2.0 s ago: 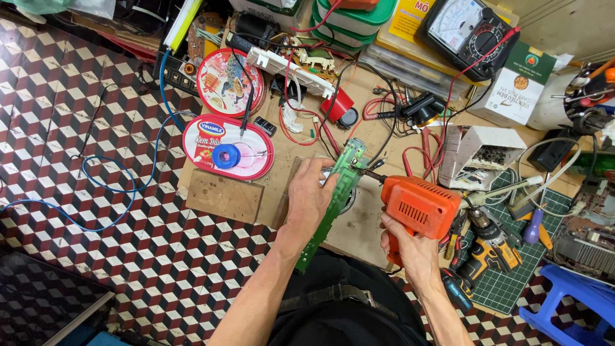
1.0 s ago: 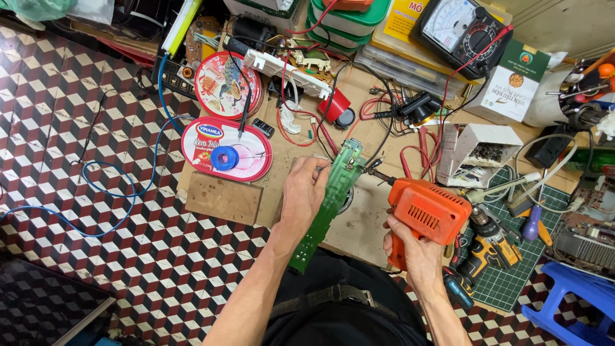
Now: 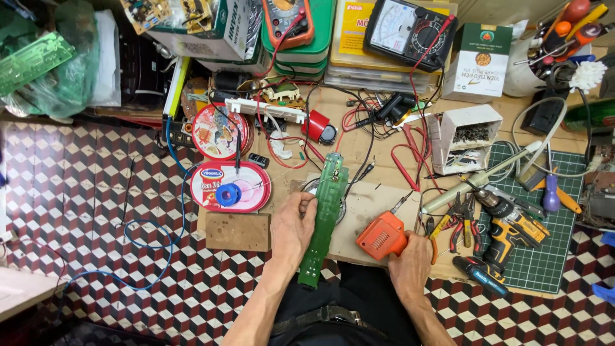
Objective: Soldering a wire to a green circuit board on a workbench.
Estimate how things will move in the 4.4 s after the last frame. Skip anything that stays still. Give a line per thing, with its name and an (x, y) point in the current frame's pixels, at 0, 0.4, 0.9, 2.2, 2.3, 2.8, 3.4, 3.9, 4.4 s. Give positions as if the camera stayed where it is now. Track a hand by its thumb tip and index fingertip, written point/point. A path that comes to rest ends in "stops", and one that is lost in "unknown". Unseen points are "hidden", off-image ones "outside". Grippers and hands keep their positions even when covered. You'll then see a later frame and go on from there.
long green circuit board: (324, 219) (318, 225) (315, 224) (345, 264) (342, 263) (325, 253) (320, 258) (316, 262) (299, 264)
black wire: (361, 169) (361, 169) (361, 169) (316, 248) (312, 248) (291, 257) (287, 268) (281, 278) (307, 226)
left hand: (313, 202)/(310, 199) (303, 197)/(303, 191) (309, 185)/(308, 181) (352, 209)/(356, 200) (346, 209)/(350, 199) (315, 208)/(323, 203) (304, 220)/(320, 216) (306, 218)/(316, 213) (304, 217)/(312, 207)
right hand: (395, 252)/(407, 233) (331, 240)/(366, 220) (296, 234)/(340, 208) (335, 282)/(350, 237) (332, 281)/(351, 237) (310, 289)/(346, 242) (309, 299)/(341, 255) (296, 302)/(338, 257) (271, 295)/(324, 255)

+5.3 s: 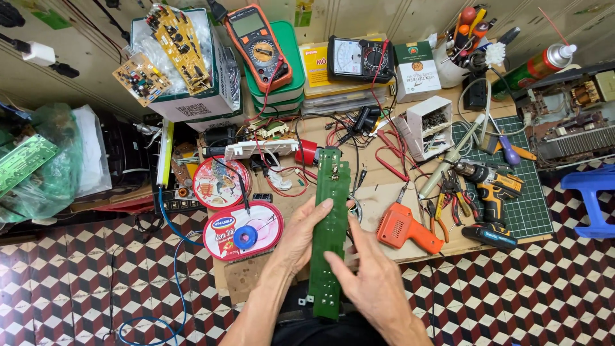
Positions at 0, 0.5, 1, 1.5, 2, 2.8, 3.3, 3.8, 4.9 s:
long green circuit board: (330, 234) (332, 223) (333, 235) (329, 232) (361, 227) (385, 224) (382, 234) (385, 232) (382, 241)
orange soldering gun: (400, 227) (396, 225) (468, 242) (506, 206) (460, 120) (464, 125) (488, 124) (514, 192) (472, 180)
left hand: (329, 202)/(342, 193) (335, 202)/(349, 193) (340, 198)/(352, 194) (335, 199)/(343, 191) (359, 203)/(363, 197) (381, 192)/(383, 182) (376, 202)/(381, 192) (378, 203)/(383, 191) (372, 208)/(375, 194)
right hand: (335, 256)/(363, 213) (410, 241)/(419, 210) (424, 251)/(429, 226) (460, 209)/(458, 209) (438, 139)/(438, 143) (443, 145)/(444, 146) (461, 145)/(462, 136) (468, 209)/(460, 186) (438, 209)/(431, 197)

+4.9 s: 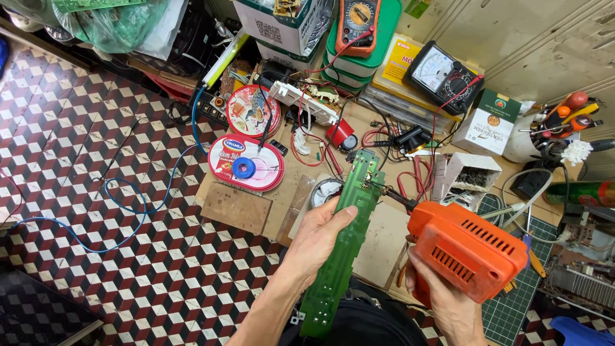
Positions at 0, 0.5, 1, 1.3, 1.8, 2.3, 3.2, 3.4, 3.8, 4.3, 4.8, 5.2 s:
orange soldering gun: (465, 251) (466, 251) (465, 251) (465, 250) (467, 245) (480, 249) (468, 248) (467, 247) (465, 246) (466, 246) (475, 251) (466, 247)
right hand: (414, 255)/(417, 241) (413, 255)/(418, 235) (414, 252)/(413, 240) (415, 252)/(414, 242) (419, 253)/(417, 243) (426, 251)/(423, 240) (416, 255)/(418, 241) (414, 253)/(419, 234) (413, 253)/(414, 238) (415, 253)/(417, 237) (421, 255)/(425, 234) (415, 253)/(415, 241)

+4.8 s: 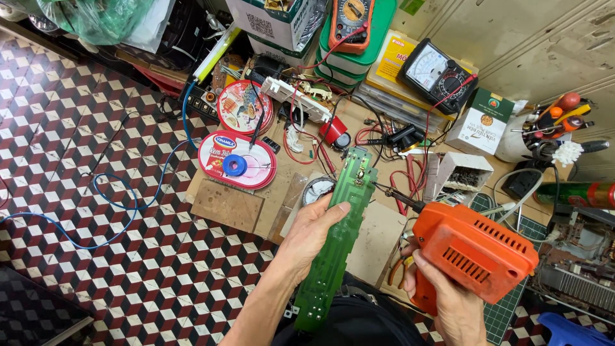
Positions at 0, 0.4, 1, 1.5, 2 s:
orange soldering gun: (474, 252) (465, 248) (462, 243) (473, 252) (464, 250)
right hand: (420, 255)/(424, 234) (414, 253)/(413, 241) (413, 251)/(412, 241) (419, 257)/(420, 239) (410, 258)/(419, 235)

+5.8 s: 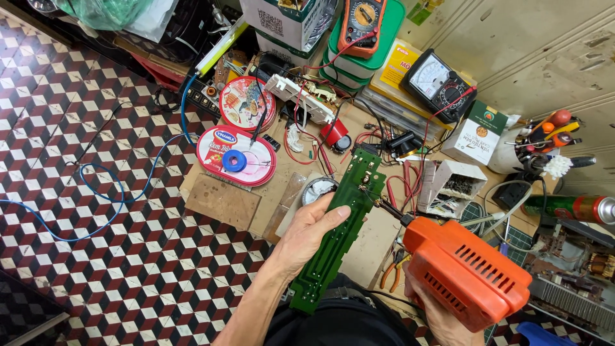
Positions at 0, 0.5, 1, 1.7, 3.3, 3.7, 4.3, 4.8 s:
long green circuit board: (338, 231) (339, 231) (339, 230) (335, 228) (315, 216) (311, 207) (295, 194) (294, 208)
orange soldering gun: hidden hidden (478, 279) (465, 269) hidden (423, 275) (432, 265) (377, 231)
black wire: hidden hidden hidden hidden (358, 184) (358, 184) (358, 184) (322, 211)
left hand: (346, 209)/(360, 202) (346, 209)/(361, 202) (346, 209)/(362, 202) (343, 208)/(359, 203) (313, 184)/(319, 180) (319, 182)/(322, 173) (294, 168)/(305, 171) (291, 170)/(305, 172)

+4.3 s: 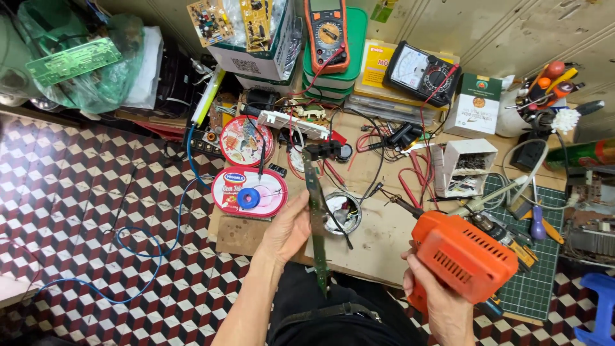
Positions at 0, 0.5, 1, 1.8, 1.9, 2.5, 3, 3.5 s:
long green circuit board: (316, 219) (319, 233) (327, 222) (349, 213) (349, 211) (333, 214) (329, 221) (322, 223)
orange soldering gun: (463, 257) (402, 236) (469, 233) (459, 211) (465, 225) (450, 273) (435, 258) (436, 256)
black wire: (346, 235) (347, 227) (389, 218) (399, 211) (401, 217) (405, 238) stops
left hand: (309, 195)/(320, 195) (307, 199)/(320, 197) (309, 196)/(317, 194) (326, 188)/(325, 190) (328, 187)/(329, 188) (328, 172)/(336, 176) (327, 174)/(334, 177) (322, 181)/(332, 182)
right hand: (412, 261)/(416, 248) (366, 246)/(355, 239) (418, 235)/(411, 230) (424, 214)/(426, 208) (429, 227)/(431, 224) (449, 286)/(471, 283) (430, 274)/(454, 270) (426, 267)/(451, 267)

